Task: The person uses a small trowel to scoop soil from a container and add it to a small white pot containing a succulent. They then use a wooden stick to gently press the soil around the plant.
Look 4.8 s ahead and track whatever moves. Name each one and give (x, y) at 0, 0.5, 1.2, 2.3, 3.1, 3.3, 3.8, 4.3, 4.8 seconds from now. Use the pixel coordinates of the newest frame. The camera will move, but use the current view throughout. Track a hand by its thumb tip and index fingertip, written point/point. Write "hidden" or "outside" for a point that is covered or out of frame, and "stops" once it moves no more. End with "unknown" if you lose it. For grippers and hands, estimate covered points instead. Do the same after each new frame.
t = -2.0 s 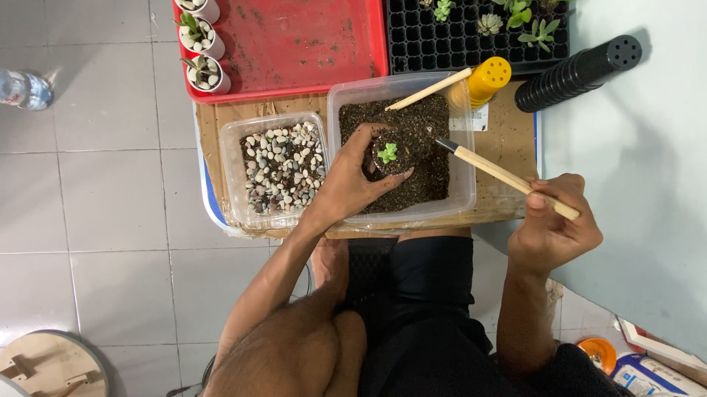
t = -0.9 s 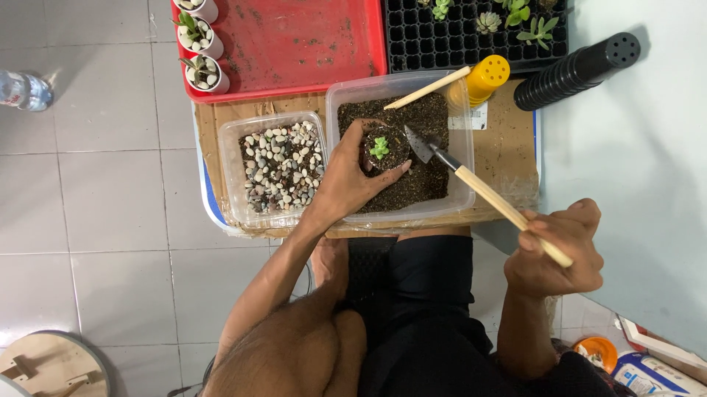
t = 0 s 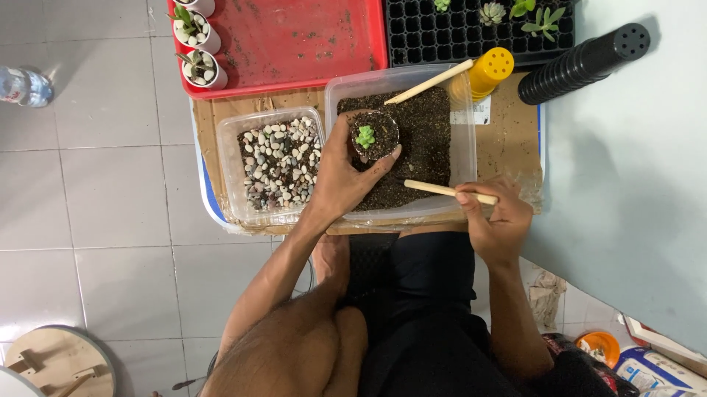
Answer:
small white pot with green succulent: (373, 137) (382, 140) (388, 144) (381, 141) (382, 154) (384, 154) (386, 154) stops
small trowel with wooden handle: (440, 190) (508, 176) (499, 166) (439, 195) (530, 161) (515, 154) (505, 161) (506, 160) (498, 165)
left hand: (396, 150)/(374, 109) (400, 159)/(379, 119) (404, 165)/(380, 126) (399, 160)/(375, 115) (407, 165)/(374, 128) (408, 168)/(374, 130) (408, 169)/(378, 130) (408, 171)/(380, 126) (406, 174)/(387, 129)
right hand: (456, 187)/(457, 187) (557, 185)/(551, 185) (544, 193)/(546, 188) (461, 191)/(463, 190) (596, 162)/(586, 167) (572, 163)/(569, 162) (552, 174)/(551, 172) (550, 179)/(556, 173) (539, 186)/(547, 182)

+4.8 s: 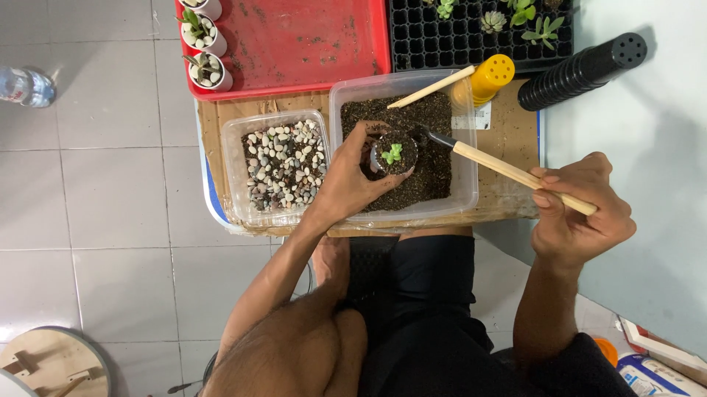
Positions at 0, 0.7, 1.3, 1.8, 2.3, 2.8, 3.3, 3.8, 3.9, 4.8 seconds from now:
small white pot with green succulent: (393, 154) (383, 136) (380, 141) (385, 146) (382, 146) (382, 145) (379, 143) (384, 143) (386, 145) (414, 153)
small trowel with wooden handle: (499, 167) (437, 194) (502, 172) (487, 167) (482, 176) (464, 176) (439, 187) stops
left hand: (409, 175)/(390, 131) (392, 155)/(378, 113) (397, 159)/(381, 120) (403, 165)/(383, 129) (401, 164)/(379, 125) (398, 162)/(374, 116) (397, 161)/(372, 117) (400, 162)/(375, 117) (402, 165)/(376, 119) (390, 171)/(405, 121)
right hand: (540, 187)/(547, 183) (453, 195)/(454, 194) (549, 184)/(540, 185) (522, 189)/(525, 186) (521, 209)/(524, 201) (492, 186)/(493, 183) (454, 215)/(445, 226) (471, 190)/(459, 214) (455, 198)/(448, 210) (401, 169)/(445, 124)

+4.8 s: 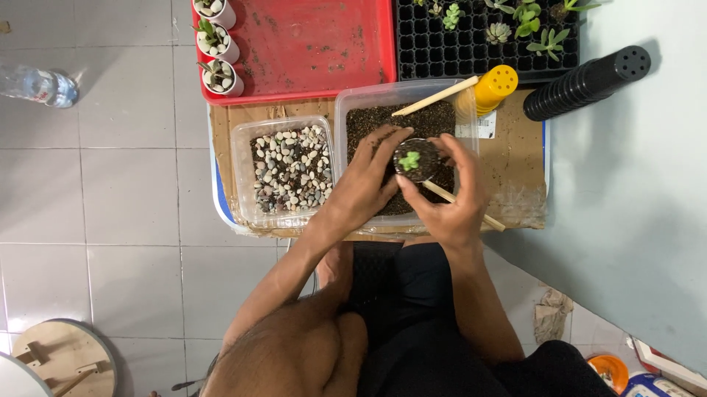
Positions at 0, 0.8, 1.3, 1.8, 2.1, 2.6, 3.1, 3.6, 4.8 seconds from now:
small white pot with green succulent: (416, 161) (440, 158) (441, 159) (441, 160) (438, 159) (408, 164) (394, 151) stops
small trowel with wooden handle: (444, 194) (444, 194) (444, 194) (444, 194) (444, 194) (444, 194) (444, 194) (430, 203) (488, 198)
left hand: (394, 178)/(409, 130) (386, 169)/(416, 143) (399, 166)/(405, 137) (368, 170)/(413, 136) (397, 182)/(394, 174) (408, 187)/(397, 143) (402, 175)/(380, 133) (399, 168)/(380, 128) (399, 175)/(376, 133)
right hand: (403, 177)/(447, 134) (422, 168)/(476, 140) (422, 169)/(478, 142) (420, 169)/(478, 143) (417, 168)/(476, 142) (393, 190)/(438, 138) (449, 202)/(473, 171) (426, 208)/(432, 193) (506, 207)/(511, 203)

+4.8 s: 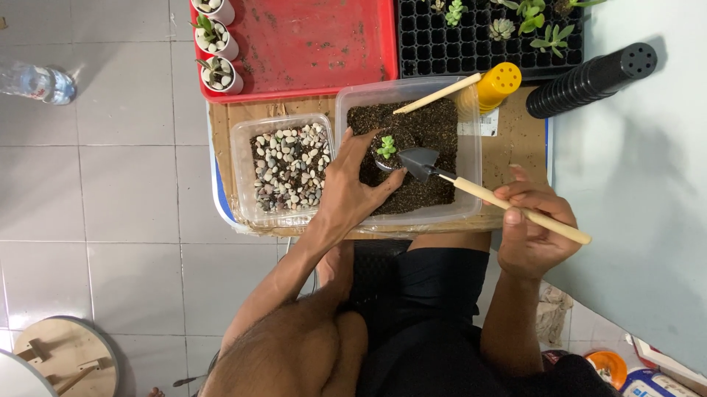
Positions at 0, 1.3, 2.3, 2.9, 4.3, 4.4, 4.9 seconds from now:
small white pot with green succulent: (392, 151) (393, 156) (388, 164) (387, 164) (384, 167) stops
small trowel with wooden handle: (492, 197) (507, 191) (501, 194) (495, 195) (493, 202) (485, 204) (505, 193)
left hand: (401, 174)/(378, 132) (401, 181)/(383, 136) (403, 184)/(389, 140) (404, 186)/(391, 142) stops
right hand: (510, 207)/(516, 203) (526, 199)/(534, 194) (520, 201)/(525, 196) (517, 200)/(520, 195) (516, 209)/(520, 199) (506, 211)/(507, 202) (529, 204)/(529, 195)

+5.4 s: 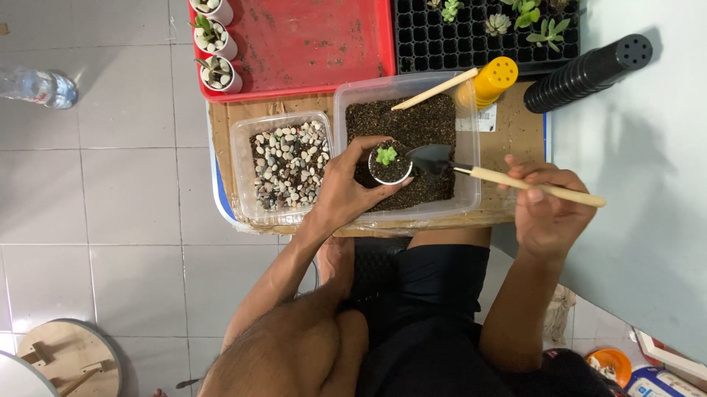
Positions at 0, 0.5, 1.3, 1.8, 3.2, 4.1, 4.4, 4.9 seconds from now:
small trowel with wooden handle: (505, 180) (492, 187) (496, 180) (491, 179) (498, 183) (495, 182) (505, 182) (497, 189)
right hand: (531, 190)/(528, 180) (512, 195)/(512, 185) (522, 185)/(518, 181) (517, 185)/(514, 180) (522, 190)/(522, 183) (520, 189)/(519, 184) (529, 188)/(527, 183) (518, 194)/(518, 188)

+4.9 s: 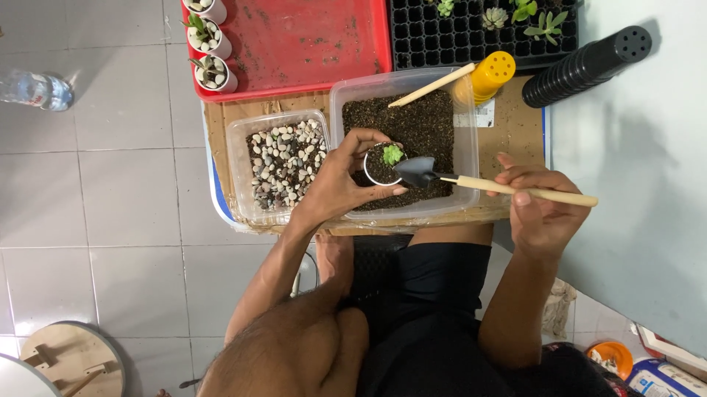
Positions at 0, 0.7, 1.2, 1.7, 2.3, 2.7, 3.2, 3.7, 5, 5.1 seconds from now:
left hand: (400, 193)/(388, 142) (399, 189)/(393, 140) (394, 187)/(386, 137) (393, 186)/(391, 138) (394, 184)/(388, 138) (391, 184)/(391, 136) (379, 179)/(387, 135) (376, 177)/(387, 133) (393, 191)/(380, 140) (394, 191)/(378, 141)

